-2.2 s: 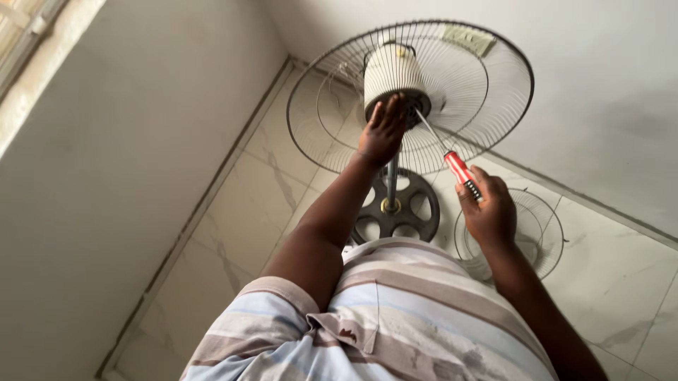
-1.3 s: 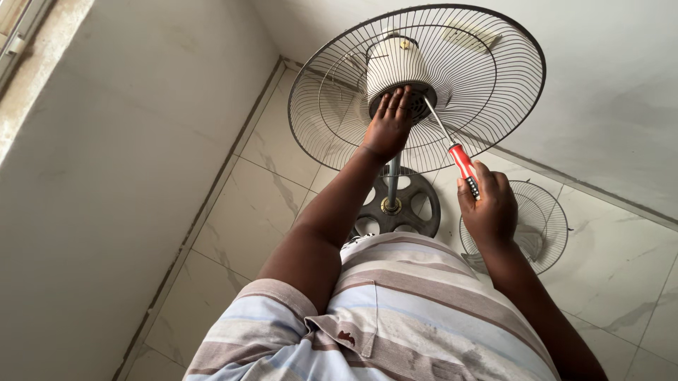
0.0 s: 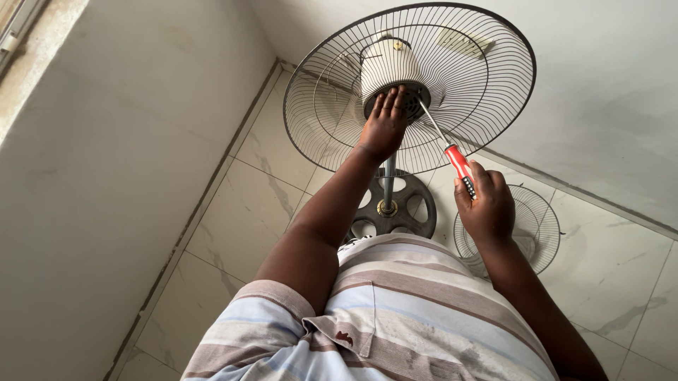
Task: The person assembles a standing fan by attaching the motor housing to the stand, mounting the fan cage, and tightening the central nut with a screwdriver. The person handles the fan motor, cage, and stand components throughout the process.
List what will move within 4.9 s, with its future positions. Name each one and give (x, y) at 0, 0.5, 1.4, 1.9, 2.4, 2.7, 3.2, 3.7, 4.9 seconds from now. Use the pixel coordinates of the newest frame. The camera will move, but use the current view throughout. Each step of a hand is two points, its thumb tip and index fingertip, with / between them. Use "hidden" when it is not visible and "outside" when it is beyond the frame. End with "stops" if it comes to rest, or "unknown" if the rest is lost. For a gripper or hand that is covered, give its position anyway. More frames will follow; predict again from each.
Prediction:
right hand: (455, 181)/(472, 162) (455, 178)/(472, 158) (453, 176)/(471, 157) (473, 166)/(466, 170) (470, 169)/(461, 170) (457, 181)/(463, 169) (464, 176)/(465, 168) (472, 172)/(459, 168) (466, 173)/(458, 173)

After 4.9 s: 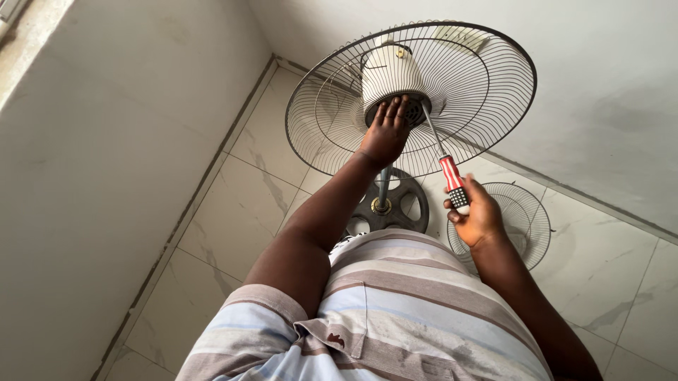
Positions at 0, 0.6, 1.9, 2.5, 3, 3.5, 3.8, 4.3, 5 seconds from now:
right hand: (466, 180)/(459, 181) (470, 183)/(462, 183) (463, 190)/(465, 182) (458, 192)/(463, 184) (475, 188)/(460, 190) (473, 191)/(458, 192) (479, 192)/(464, 194) (478, 192)/(457, 195) (466, 194)/(455, 197)

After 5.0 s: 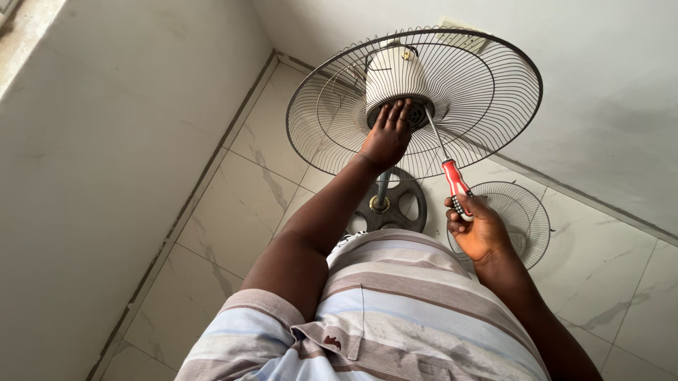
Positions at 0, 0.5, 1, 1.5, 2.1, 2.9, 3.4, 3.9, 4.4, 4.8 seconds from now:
right hand: (467, 192)/(456, 195) (480, 189)/(457, 195) (469, 190)/(456, 193) (453, 199)/(444, 198) (466, 191)/(461, 191) (466, 192)/(445, 191) (467, 194)/(457, 192) (464, 191)/(452, 195) (467, 189)/(449, 192) (463, 195)/(454, 195)

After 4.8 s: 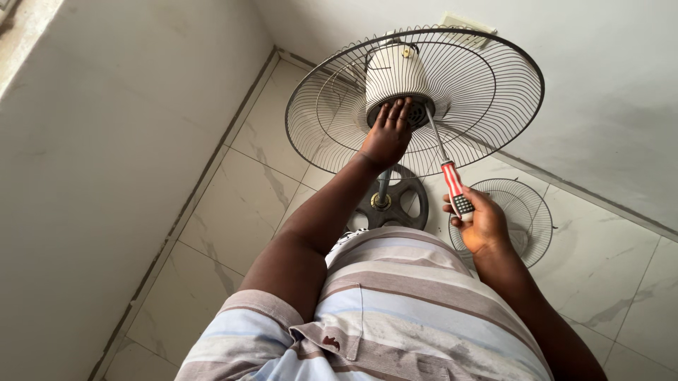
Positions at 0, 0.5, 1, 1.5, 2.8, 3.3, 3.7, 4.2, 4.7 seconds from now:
right hand: (467, 190)/(457, 190) (459, 194)/(454, 195) (466, 194)/(453, 196) (474, 194)/(454, 199) (464, 191)/(469, 186) (456, 200)/(462, 185) stops

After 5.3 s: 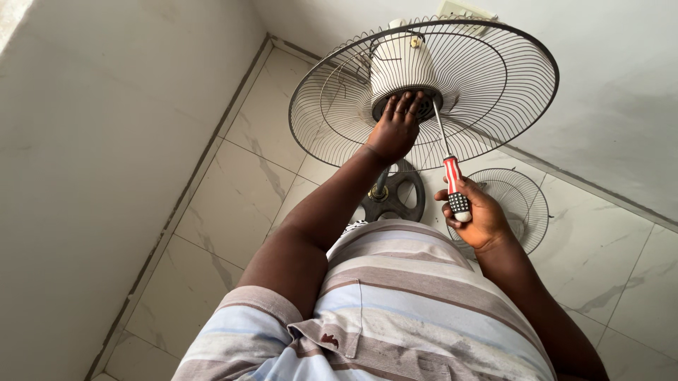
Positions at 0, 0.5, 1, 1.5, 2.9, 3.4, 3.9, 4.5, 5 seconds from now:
red-handled screwdriver: (450, 163) (451, 170) (450, 180) (439, 183) (446, 165) (446, 165) (445, 163) (441, 161) (445, 156)
wire fan cage on white motor housing: (424, 95) (421, 94) (420, 92) (419, 93) (416, 94) (415, 95) (415, 96) (411, 99) (406, 97)
right hand: (461, 181)/(450, 181) (461, 191)/(454, 188) (455, 201)/(451, 195) (441, 203)/(440, 197) (445, 189)/(448, 179) (444, 188)/(448, 180) (443, 187)/(448, 178) (440, 183)/(443, 174) (458, 180)/(460, 170)

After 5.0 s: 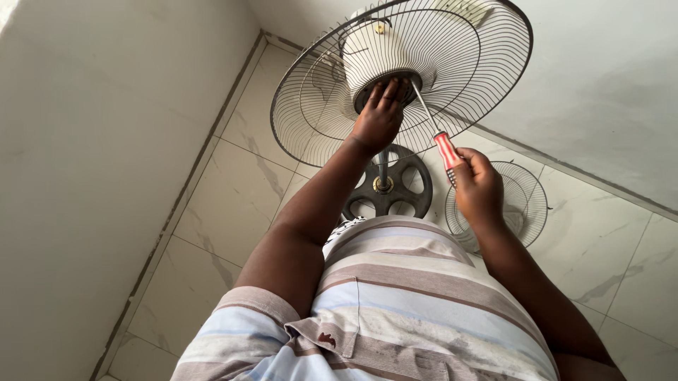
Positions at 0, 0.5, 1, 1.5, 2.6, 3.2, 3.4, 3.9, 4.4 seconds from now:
right hand: (456, 163)/(458, 153) (456, 163)/(455, 159) (456, 166)/(452, 165) (460, 167)/(461, 162) (459, 175)/(464, 173) (462, 179)/(463, 180) (466, 177)/(451, 185) (446, 182)/(462, 172) (468, 168)/(450, 174)

